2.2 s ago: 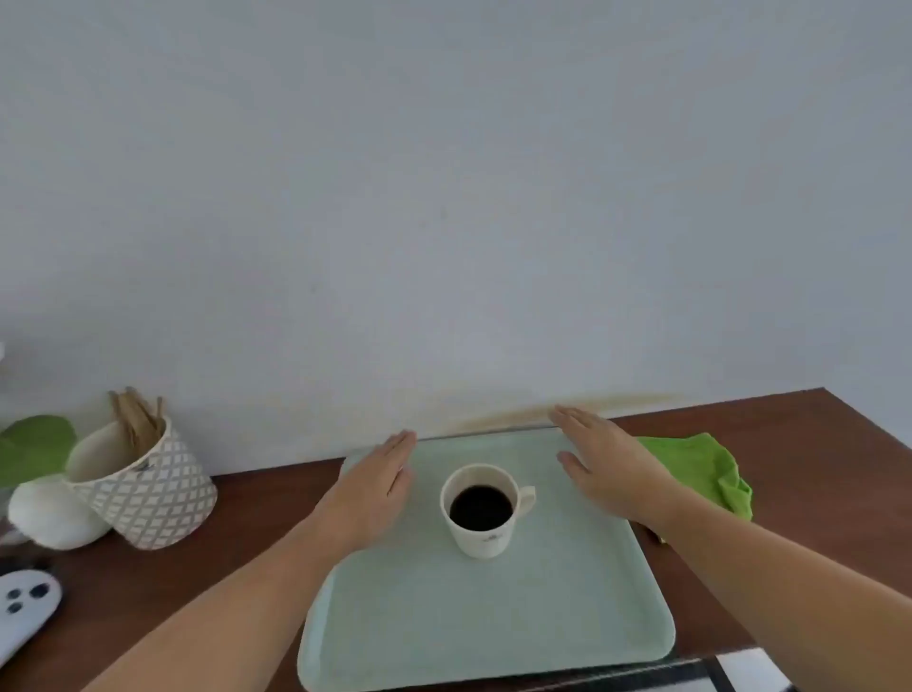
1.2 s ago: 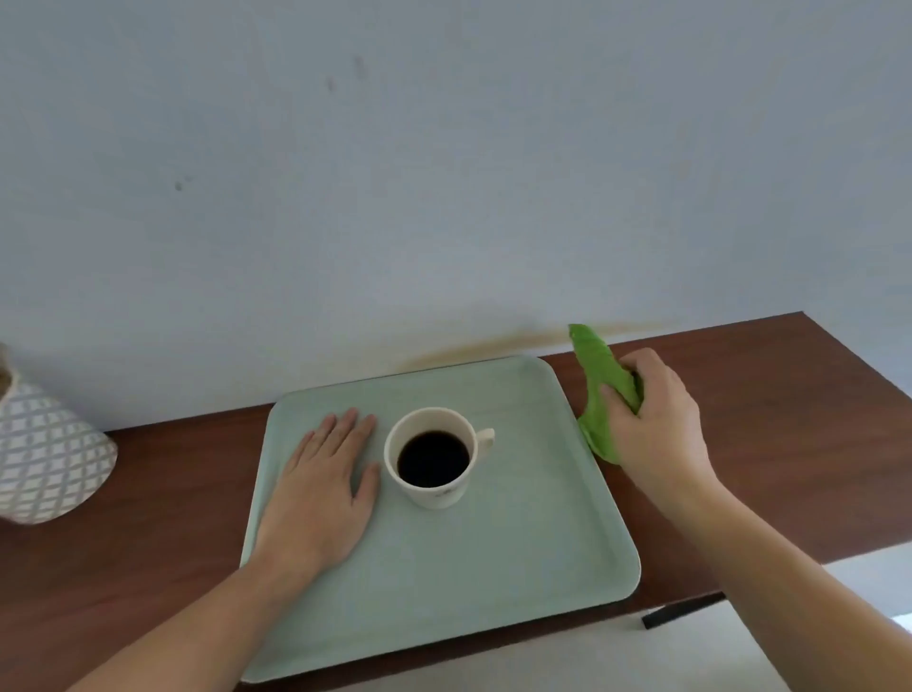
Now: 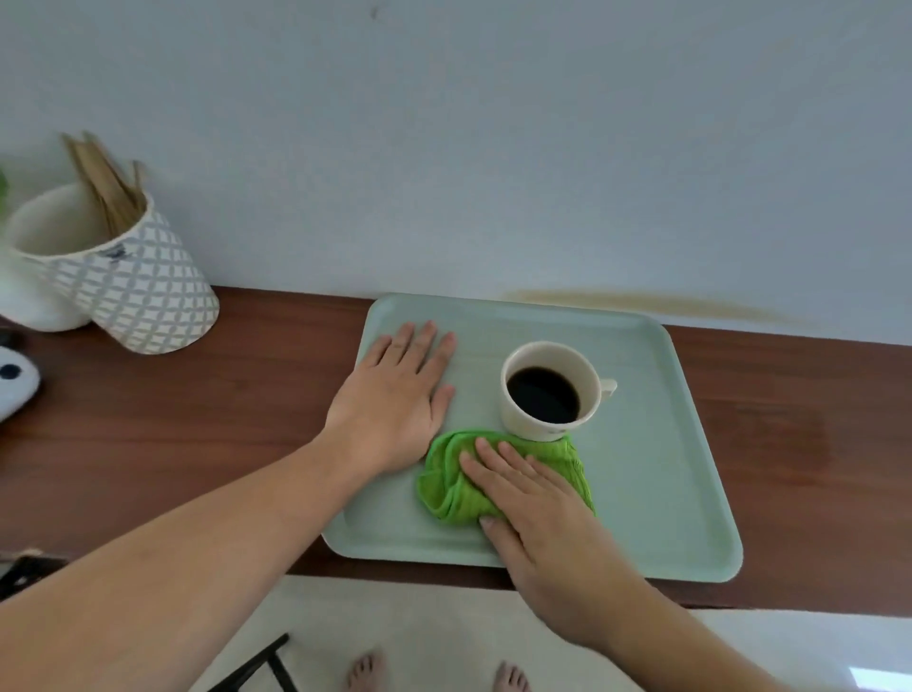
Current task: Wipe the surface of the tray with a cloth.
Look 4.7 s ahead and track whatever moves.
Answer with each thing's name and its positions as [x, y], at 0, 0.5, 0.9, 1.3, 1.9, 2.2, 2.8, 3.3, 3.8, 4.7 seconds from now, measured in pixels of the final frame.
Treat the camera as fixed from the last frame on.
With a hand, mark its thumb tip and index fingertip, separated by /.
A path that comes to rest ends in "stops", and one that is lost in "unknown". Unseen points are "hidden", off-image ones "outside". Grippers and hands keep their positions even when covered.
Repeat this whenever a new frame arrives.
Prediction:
green cloth: [499, 477] [476, 493] [660, 447] [666, 491] [618, 375] [579, 334] [612, 436] [572, 334] [584, 451] [603, 452]
left hand: [449, 383]/[447, 331] [445, 379]/[448, 332] [448, 383]/[451, 333] [451, 380]/[447, 330] [447, 384]/[451, 337] [438, 386]/[451, 339] [430, 376]/[443, 326] stops
right hand: [479, 511]/[458, 444] [466, 536]/[431, 474] [617, 467]/[621, 406] [608, 506]/[634, 437] [577, 406]/[550, 347] [538, 366]/[520, 319] [599, 484]/[551, 424] [549, 371]/[518, 328] [569, 492]/[525, 430] [572, 488]/[548, 418]

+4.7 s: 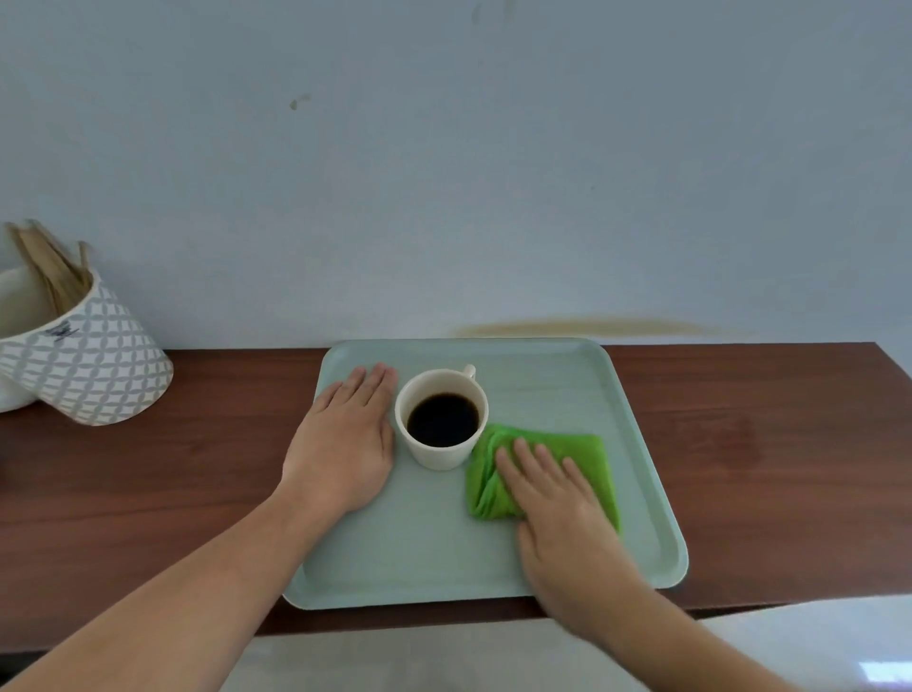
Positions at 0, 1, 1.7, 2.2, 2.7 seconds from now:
green cloth: [542, 474] [550, 372] [485, 514] [634, 377] [718, 445]
right hand: [524, 512]/[499, 446] [537, 399]/[524, 347] [488, 552]/[445, 504] [668, 365]/[654, 347] [743, 435]/[761, 424]

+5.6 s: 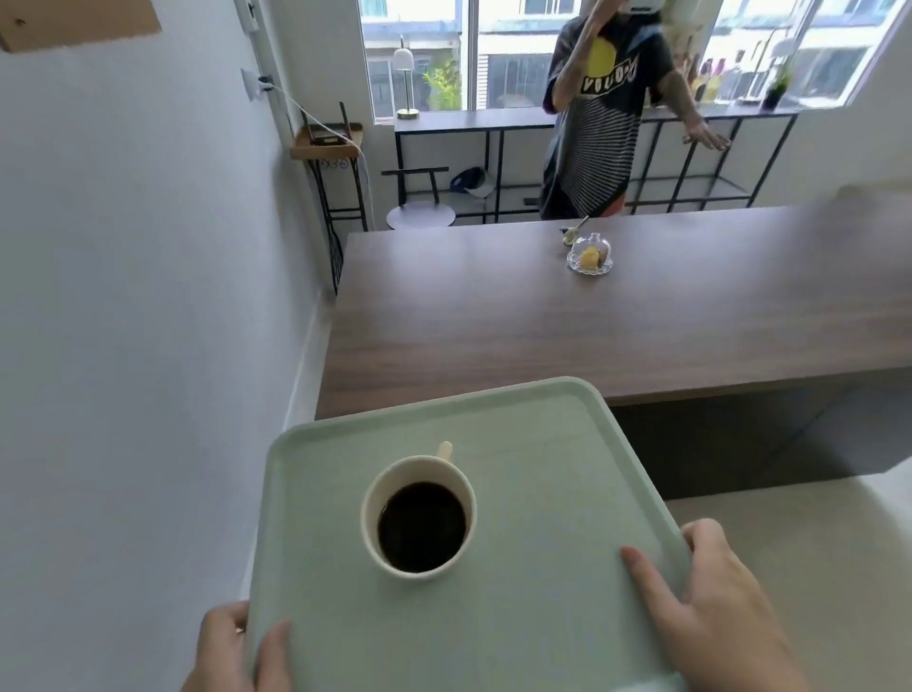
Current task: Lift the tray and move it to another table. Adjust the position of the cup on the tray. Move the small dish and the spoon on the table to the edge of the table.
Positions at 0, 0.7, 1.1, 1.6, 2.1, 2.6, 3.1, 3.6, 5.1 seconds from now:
pale green tray: [463, 556] [477, 372] [473, 345] stops
white cup of coffee: [420, 517] [459, 310] [454, 281] [450, 279] [450, 279] [461, 279] [470, 279] stops
small glass dish with yellow food: [590, 257] [590, 257] [590, 257] [590, 257] [590, 257] [590, 257] [590, 257] [590, 257] [560, 244]
small bird-shaped figurine: [573, 233] [573, 233] [573, 233] [573, 233] [573, 233] [573, 233] [573, 233] [573, 233] [505, 229]
left hand: [291, 632]/[274, 614] [389, 358]/[382, 361] [390, 319]/[389, 321] [393, 314]/[389, 317] [468, 289]/[422, 264] [475, 291]/[455, 263] [471, 294]/[469, 258] [441, 237]/[445, 244] [504, 234]/[502, 234]
right hand: [623, 554]/[672, 569] [570, 333]/[593, 336] [548, 311]/[567, 315] [541, 317]/[561, 316] [480, 253]/[475, 256] [479, 255]/[469, 273] [493, 267]/[480, 271] [542, 284]/[559, 269] [543, 254]/[570, 229]

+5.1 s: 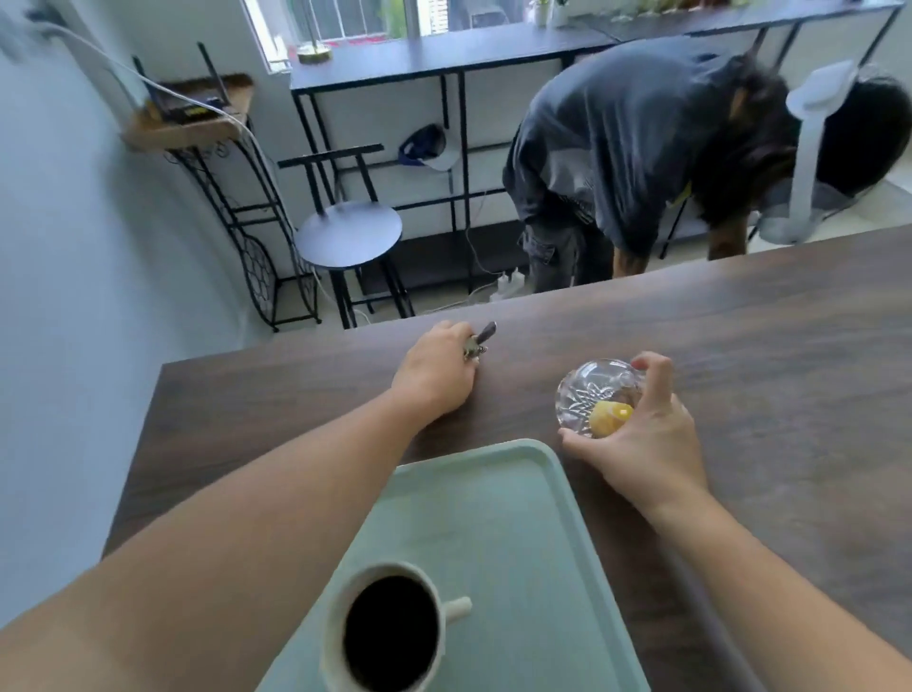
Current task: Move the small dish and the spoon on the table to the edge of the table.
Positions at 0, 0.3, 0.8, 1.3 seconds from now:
small glass dish with yellow food: [601, 401] [437, 374] [283, 381] [283, 386]
small bird-shaped figurine: [476, 344] [271, 378] [185, 403] [185, 400]
left hand: [474, 354]/[470, 347] [277, 389]/[275, 370] [200, 411]/[162, 389] [205, 409]/[162, 386]
right hand: [564, 433]/[625, 371] [416, 424]/[445, 338] [278, 428]/[279, 345] [282, 437]/[274, 341]

